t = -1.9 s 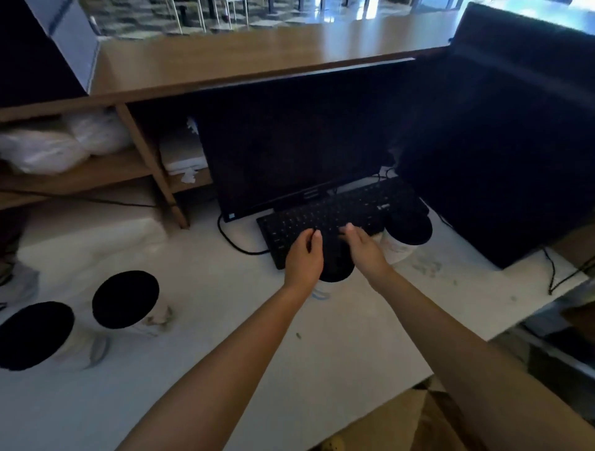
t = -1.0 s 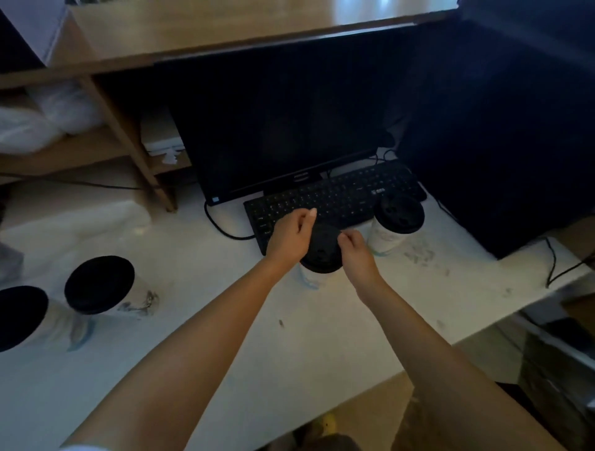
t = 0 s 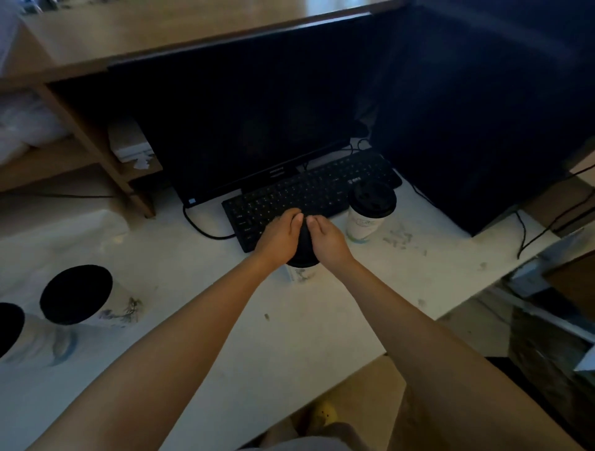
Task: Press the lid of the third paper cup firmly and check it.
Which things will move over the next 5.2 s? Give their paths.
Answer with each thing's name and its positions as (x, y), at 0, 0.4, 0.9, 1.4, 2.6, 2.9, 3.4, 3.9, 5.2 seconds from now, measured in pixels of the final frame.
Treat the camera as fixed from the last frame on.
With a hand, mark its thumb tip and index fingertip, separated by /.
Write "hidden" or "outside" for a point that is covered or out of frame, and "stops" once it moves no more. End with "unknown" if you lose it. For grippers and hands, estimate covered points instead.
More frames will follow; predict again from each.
white paper cup with black lid: (302, 254) (307, 263) (307, 264) (307, 265) (306, 250) (320, 194) (309, 139) (307, 125) (316, 101)
left hand: (299, 214)/(300, 211) (331, 224)/(325, 209) (327, 229)/(321, 222) (328, 224)/(317, 219) (325, 205)/(324, 208) (331, 116)/(319, 144) (296, 121)/(276, 94) (287, 134)/(253, 30) (283, 69)/(281, 73)
right hand: (310, 216)/(301, 223) (324, 279)/(320, 248) (295, 285)/(306, 246) (287, 285)/(307, 252) (294, 275)/(308, 243) (309, 228)/(327, 187) (322, 152)/(347, 83) (352, 99)/(349, 111) (352, 116)/(364, 71)

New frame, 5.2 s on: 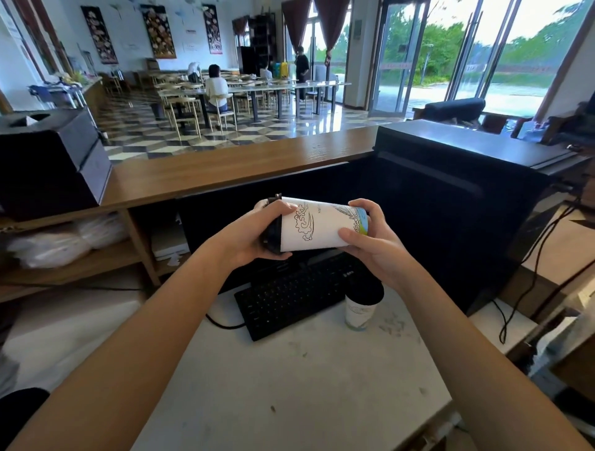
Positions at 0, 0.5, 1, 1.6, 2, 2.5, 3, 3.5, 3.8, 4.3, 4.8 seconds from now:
white paper cup with black lid: (316, 225) (322, 221) (327, 197) (327, 192) (322, 190) (323, 203) (318, 192) (321, 170) (307, 175) (208, 284) (194, 342)
left hand: (295, 206)/(293, 206) (313, 231)/(292, 188) (324, 231)/(308, 203) (333, 232)/(320, 207) (320, 223)/(304, 214) (310, 207)/(306, 201) (320, 185)/(315, 173) (323, 171)/(319, 146) (309, 176)/(308, 151) (222, 289)/(199, 269) (205, 353)/(179, 336)
right hand: (338, 232)/(344, 205) (352, 216)/(335, 214) (334, 173)/(335, 170) (320, 174)/(327, 163) (328, 169)/(334, 160) (349, 204)/(341, 203) (333, 211)/(326, 186) (327, 185)/(326, 163) (311, 193)/(313, 168) (219, 304)/(215, 280) (206, 363)/(204, 330)

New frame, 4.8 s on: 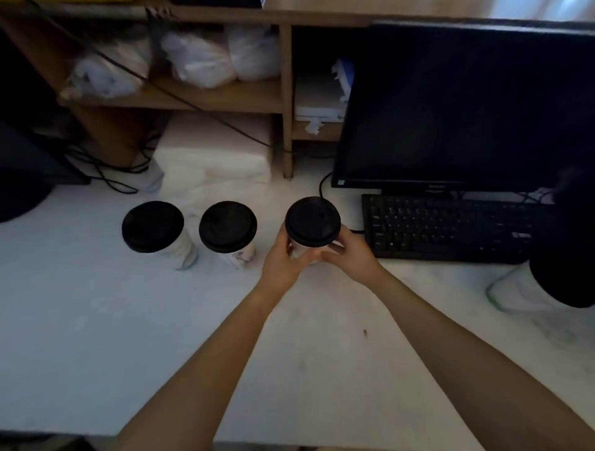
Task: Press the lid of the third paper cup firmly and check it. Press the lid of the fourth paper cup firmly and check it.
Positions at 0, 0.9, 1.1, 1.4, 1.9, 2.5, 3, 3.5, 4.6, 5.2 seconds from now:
white paper cup with black lid and green patch: (547, 282) (547, 282) (547, 282) (547, 282) (552, 284) (535, 292) (529, 290) (537, 298) (571, 270) outside
left hand: (321, 249)/(298, 216) (436, 276)/(420, 273) (519, 263)/(485, 258) (582, 243)/(552, 234) (558, 246)/(549, 244) (555, 220)/(532, 227) (542, 246)/(532, 253) (591, 251)/(561, 237) outside/(590, 204) outside
right hand: (315, 256)/(322, 221) (486, 319)/(482, 313) (593, 336)/(577, 338) outside (581, 252)/(558, 250) (591, 277)/(573, 269) (567, 258)/(537, 254) (588, 301)/(566, 281) (551, 294)/(554, 261) outside

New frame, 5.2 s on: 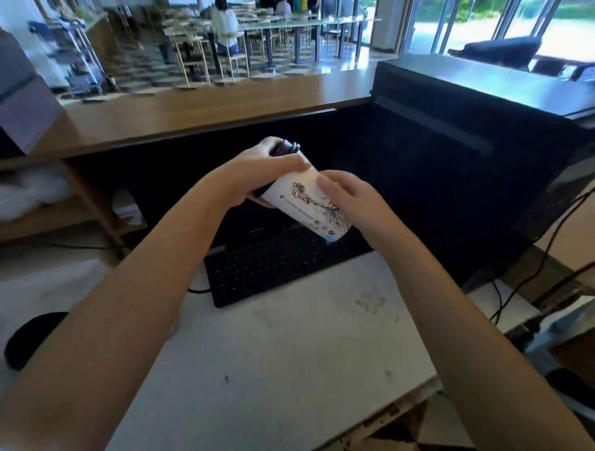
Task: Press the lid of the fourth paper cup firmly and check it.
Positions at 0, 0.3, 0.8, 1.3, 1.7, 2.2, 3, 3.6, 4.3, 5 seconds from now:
white paper cup with black lid and green patch: (305, 193) (296, 177) (284, 196) (298, 186) (296, 184) (293, 192) (292, 180) (301, 156) (303, 176) (186, 199)
left hand: (307, 161)/(298, 149) (284, 157)/(275, 126) (246, 166)/(275, 176) (290, 194)/(269, 143) (283, 195)/(252, 123) (277, 181)/(271, 162) (279, 192)/(269, 172) (304, 200)/(298, 157) (297, 214)/(276, 176) (151, 185)/(173, 171)
right hand: (316, 179)/(316, 179) (339, 167)/(308, 203) (318, 185)/(327, 170) (343, 158)/(315, 184) (334, 173)/(330, 172) (327, 175)/(325, 162) (318, 161)/(314, 153) (292, 135)/(306, 119) (300, 158)/(317, 140) (241, 269)/(262, 207)

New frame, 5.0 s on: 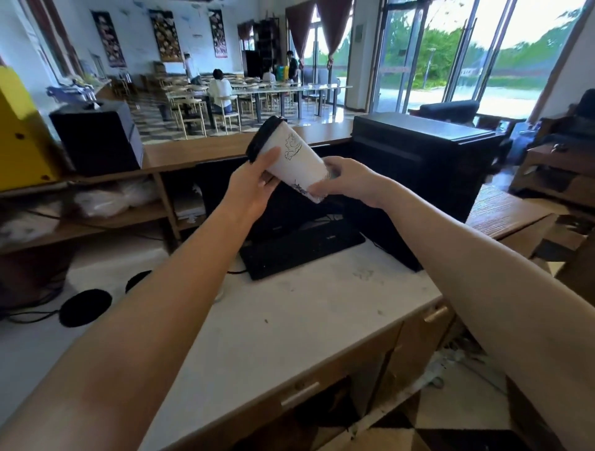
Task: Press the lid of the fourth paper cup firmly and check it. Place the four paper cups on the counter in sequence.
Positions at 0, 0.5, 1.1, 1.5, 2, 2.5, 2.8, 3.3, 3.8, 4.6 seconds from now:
white paper cup with black lid: (203, 268) (203, 268) (203, 268) (206, 271) (183, 156) (193, 73) (212, 115) (214, 125) stops
white paper cup with black lid and green patch: (290, 160) (187, 141) (123, 197) (131, 221) (118, 146) (139, 85) (165, 121) (168, 129) stops
left hand: (279, 154)/(280, 153) (198, 145)/(175, 130) (132, 200)/(117, 183) (138, 224)/(124, 209) (123, 147)/(108, 130) (153, 78)/(138, 72) (175, 118)/(159, 113) (179, 128)/(161, 122) (166, 114)/(154, 125) (85, 192)/(61, 166)
right hand: (308, 191)/(310, 173) (185, 186)/(208, 161) (209, 283)/(217, 254) (200, 283)/(210, 258) (172, 154)/(188, 140) (179, 64)/(192, 58) (200, 107)/(213, 103) (206, 123)/(218, 120) (207, 111)/(228, 111) (151, 192)/(168, 164)

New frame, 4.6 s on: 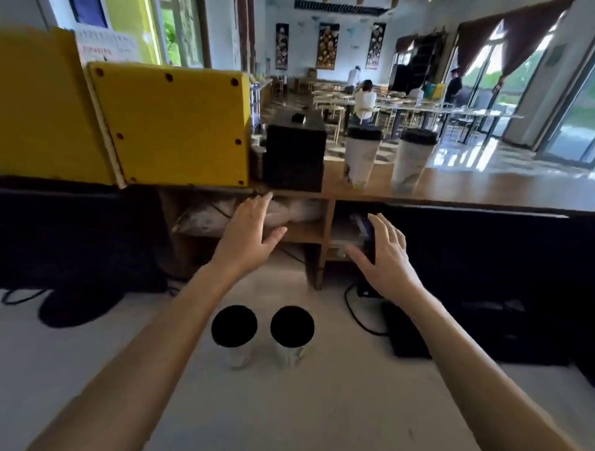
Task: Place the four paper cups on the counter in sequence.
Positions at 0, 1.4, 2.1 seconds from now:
white paper cup with black lid: (235, 336) (293, 269) (498, 137)
white paper cup with black lid: (292, 335) (354, 279) (569, 138)
left hand: (284, 227)/(269, 191) (301, 286)/(291, 259) (512, 145)/(499, 133)
right hand: (348, 246)/(371, 214) (339, 294)/(360, 267) (548, 148)/(565, 129)

